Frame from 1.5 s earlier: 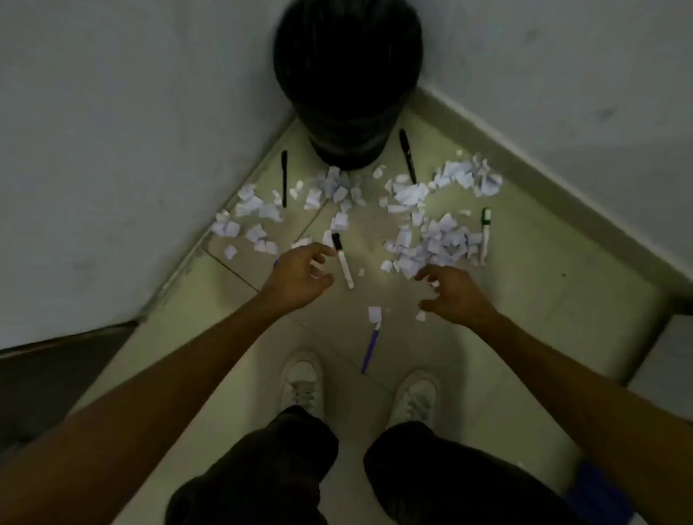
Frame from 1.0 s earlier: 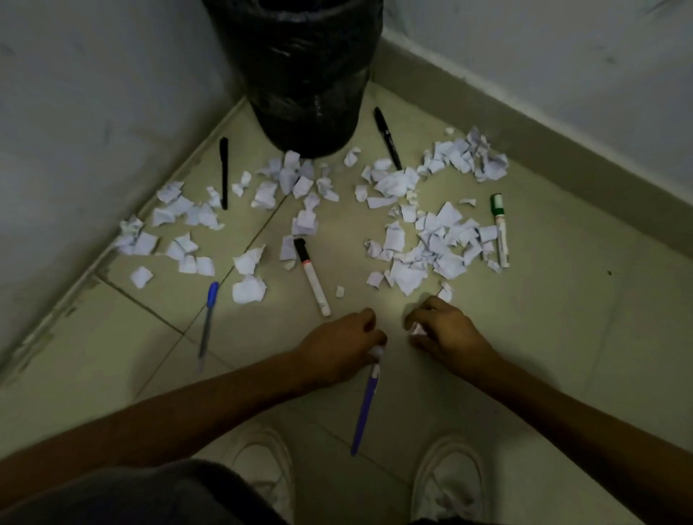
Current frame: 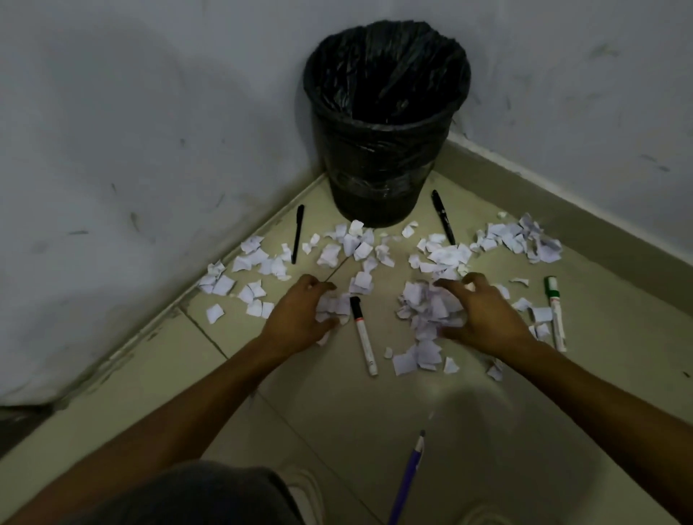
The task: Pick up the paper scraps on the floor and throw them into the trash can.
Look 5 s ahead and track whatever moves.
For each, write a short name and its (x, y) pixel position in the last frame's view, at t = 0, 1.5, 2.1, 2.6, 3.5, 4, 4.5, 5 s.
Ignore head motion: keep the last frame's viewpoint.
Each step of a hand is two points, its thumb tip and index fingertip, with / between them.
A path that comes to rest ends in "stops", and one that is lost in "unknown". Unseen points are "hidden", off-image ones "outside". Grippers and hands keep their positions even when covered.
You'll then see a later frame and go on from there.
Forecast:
handful of white paper scraps: (330, 306) (364, 67) hidden hidden hidden hidden hidden hidden
handful of white paper scraps: (433, 306) (429, 53) hidden hidden hidden hidden hidden hidden
handful of white paper scraps: (258, 271) (258, 271) (258, 271) (257, 259) (274, 282) (288, 281) (308, 292) (327, 290)
handful of white paper scraps: (355, 247) (355, 247) (355, 247) (355, 247) (355, 247) (354, 265) (392, 281) (380, 286)
left hand: (335, 318)/(330, 279) (377, 48)/(370, 48) (368, 85)/(365, 90) (247, 265)/(242, 246) (261, 271)/(256, 242) (300, 299)/(277, 259) (321, 317)/(306, 274) (329, 303)/(336, 271)
right hand: (436, 336)/(444, 281) (419, 48)/(427, 51) (397, 74)/(392, 75) (426, 224)/(425, 210) (400, 290)/(398, 255) (351, 287)/(339, 247) (412, 339)/(406, 267) (395, 320)/(368, 272)

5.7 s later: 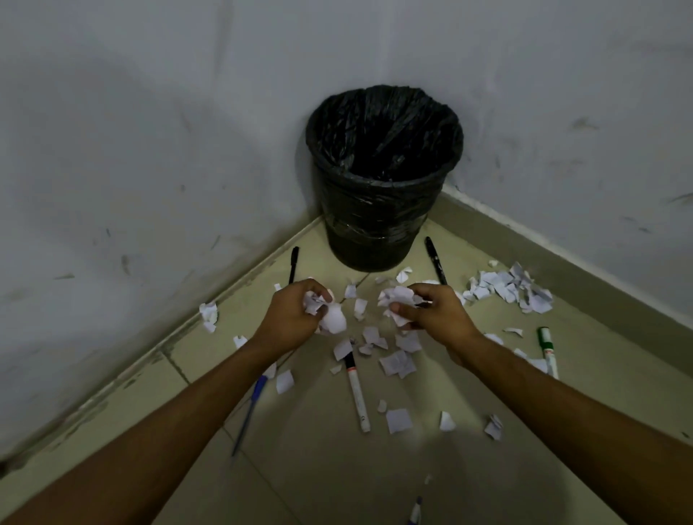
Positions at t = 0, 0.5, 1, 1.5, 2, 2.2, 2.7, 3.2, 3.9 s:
handful of white paper scraps: (326, 311) (348, 138) (370, 177) hidden hidden hidden hidden hidden hidden
handful of white paper scraps: (400, 302) (434, 131) hidden hidden hidden hidden hidden hidden hidden
handful of white paper scraps: hidden hidden hidden hidden hidden hidden hidden (280, 361) (343, 338)
left hand: (322, 305)/(326, 299) (351, 133)/(352, 122) (374, 173)/(368, 159) (232, 313)/(229, 289) (229, 326)/(236, 309) (215, 336)/(218, 318) (226, 342)/(221, 320) (291, 382)/(284, 349) (267, 329)/(274, 310)
right hand: (393, 305)/(393, 297) (422, 133)/(422, 122) (392, 161)/(391, 162) (401, 274)/(400, 259) (394, 341)/(391, 327) (394, 339)/(391, 326) (394, 346)/(391, 334) (393, 354)/(392, 336) (398, 343)/(396, 326)

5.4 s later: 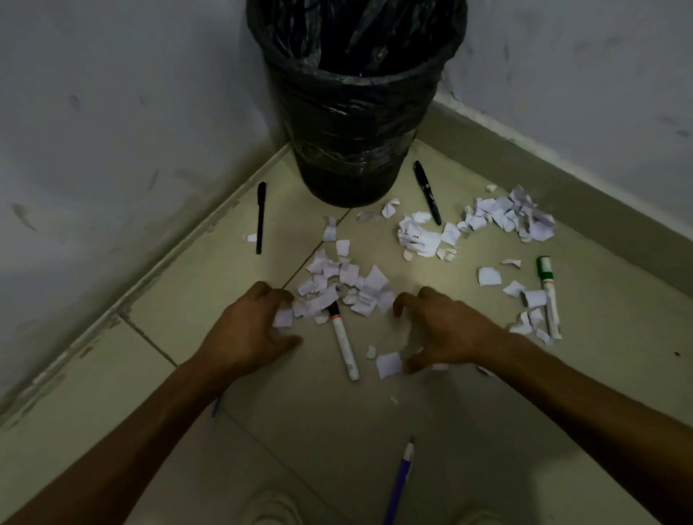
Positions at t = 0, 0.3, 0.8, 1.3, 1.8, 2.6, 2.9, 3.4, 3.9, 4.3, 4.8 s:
handful of white paper scraps: (338, 284) (344, 289) (343, 280) (343, 280) (343, 280) (351, 285) (344, 285) (361, 280) (366, 253) (359, 114) (332, 74)
handful of white paper scraps: (511, 214) (511, 214) (511, 214) (511, 214) (511, 214) (501, 213) (466, 223) (401, 259) (407, 258) (451, 126) (373, 53)
left hand: (295, 333)/(290, 298) (307, 315)/(306, 288) (374, 353)/(382, 320) (374, 323)/(384, 303) (368, 316)/(377, 300) (339, 272)/(341, 263) (324, 265)/(327, 252) (359, 290)/(360, 243) (366, 254)/(359, 255) (377, 102)/(369, 74) (345, 60)/(326, 38)
right hand: (407, 369)/(398, 314) (405, 346)/(401, 327) (443, 377)/(449, 322) (483, 334)/(486, 299) (507, 334)/(512, 304) (509, 232)/(519, 206) (477, 241)/(479, 225) (394, 304)/(393, 252) (396, 265)/(396, 256) (435, 112)/(438, 98) (358, 23)/(352, 19)

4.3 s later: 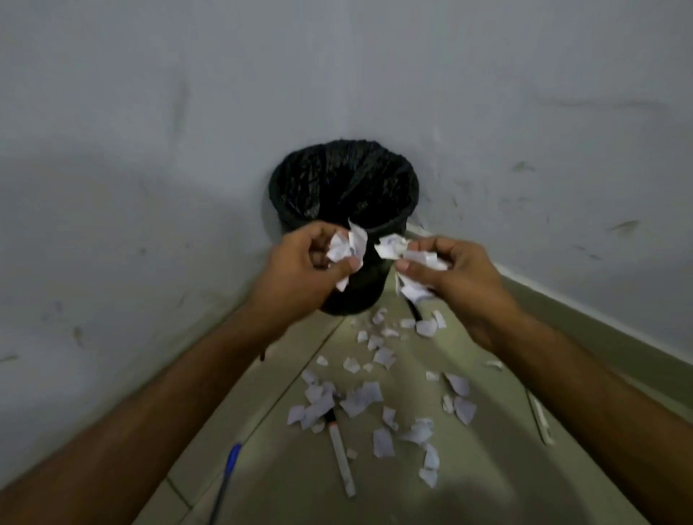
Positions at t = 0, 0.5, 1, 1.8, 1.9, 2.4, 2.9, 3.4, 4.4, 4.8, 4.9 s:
handful of white paper scraps: (346, 251) (327, 217) hidden hidden hidden hidden hidden hidden hidden hidden hidden
handful of white paper scraps: (412, 263) (355, 208) hidden hidden hidden hidden hidden hidden hidden hidden hidden
handful of white paper scraps: (314, 403) (314, 403) (314, 403) (312, 399) (317, 404) (332, 367) (364, 382) (358, 371) (373, 380) (390, 376) (389, 375)
handful of white paper scraps: (424, 438) (424, 438) (424, 438) (424, 438) (422, 432) (408, 410) (415, 404) (405, 403) stops
left hand: (357, 252)/(351, 234) (336, 214)/(323, 199) (246, 322)/(250, 314) (316, 402)/(314, 370) (324, 425)/(325, 386) (331, 369)/(332, 354) (365, 397)/(369, 370) (354, 453)/(342, 430) (398, 358)/(392, 304) (402, 384)/(397, 343) (402, 387)/(394, 344)
right hand: (397, 257)/(399, 247) (344, 196)/(340, 191) (403, 294)/(398, 286) (415, 429)/(414, 391) (413, 463)/(408, 399) (404, 430)/(399, 395) (412, 424)/(409, 391) (400, 424)/(407, 386) (423, 345)/(422, 336) (450, 307)/(452, 289) (446, 315)/(448, 297)

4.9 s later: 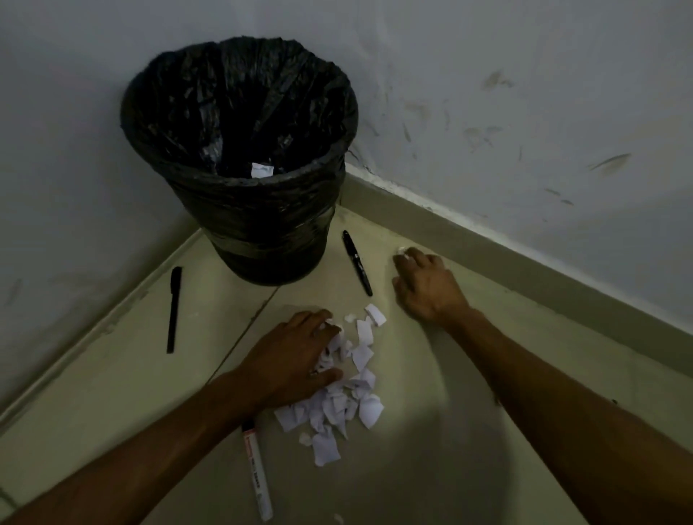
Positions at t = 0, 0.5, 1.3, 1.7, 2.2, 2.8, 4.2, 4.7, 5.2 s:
handful of white paper scraps: (331, 357) (330, 356) (324, 361) (323, 381) (320, 369) (279, 288) hidden hidden hidden
handful of white paper scraps: (353, 395) (353, 395) (364, 361) (353, 392) (344, 371) (381, 287) hidden hidden hidden
bunch of white paper scraps: hidden hidden hidden hidden hidden (330, 421) (330, 421) (324, 390) (328, 369)
left hand: (346, 375)/(338, 318) (348, 381)/(330, 334) (338, 395)/(323, 338) (332, 435)/(326, 331) (310, 378)/(315, 359) (299, 296)/(298, 288) (297, 447)/(298, 372) (314, 419)/(299, 351) (328, 406)/(308, 310)
right hand: (398, 277)/(401, 255) (439, 332)/(441, 306) (393, 348)/(380, 326) (348, 425)/(344, 345) (341, 376)/(337, 366) (362, 283)/(359, 266) (375, 465)/(374, 382) (346, 386)/(355, 332) (344, 390)/(346, 305)

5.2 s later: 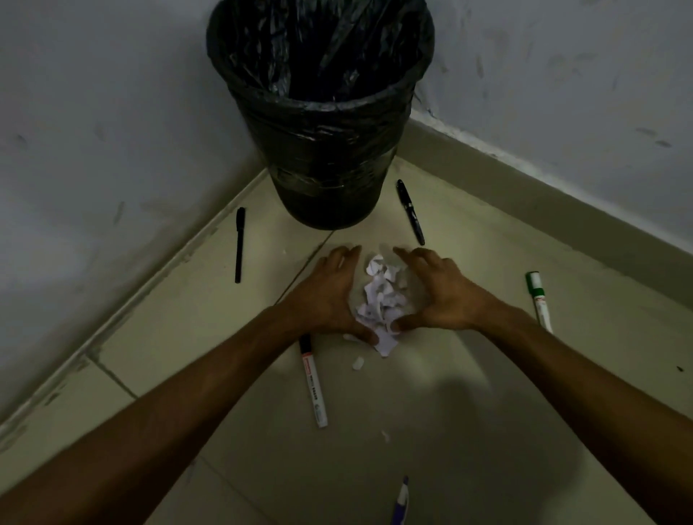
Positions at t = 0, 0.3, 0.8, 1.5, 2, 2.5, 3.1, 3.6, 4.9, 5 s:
bunch of white paper scraps: (382, 303) (379, 309) (382, 297) (327, 8) hidden hidden hidden hidden hidden hidden
small bunch of white paper scraps: hidden hidden hidden (378, 331) (378, 331) (378, 331) (377, 333) (371, 323) (322, 88) (318, 103)
left hand: (379, 338)/(362, 252) (384, 342)/(377, 282) (365, 297)/(366, 302) (301, 20)/(302, 30) outside (343, 366)/(343, 329) (370, 363)/(360, 335) (374, 339)/(364, 306) (294, 57)/(305, 39) (292, 56)/(310, 27)
right hand: (394, 327)/(398, 250) (376, 328)/(373, 285) (385, 299)/(391, 297) (340, 41)/(354, 34) (362, 4)/(366, 22) (388, 291)/(376, 266) (392, 349)/(385, 314) (371, 343)/(365, 304) (351, 59)/(345, 53) (355, 51)/(343, 26)

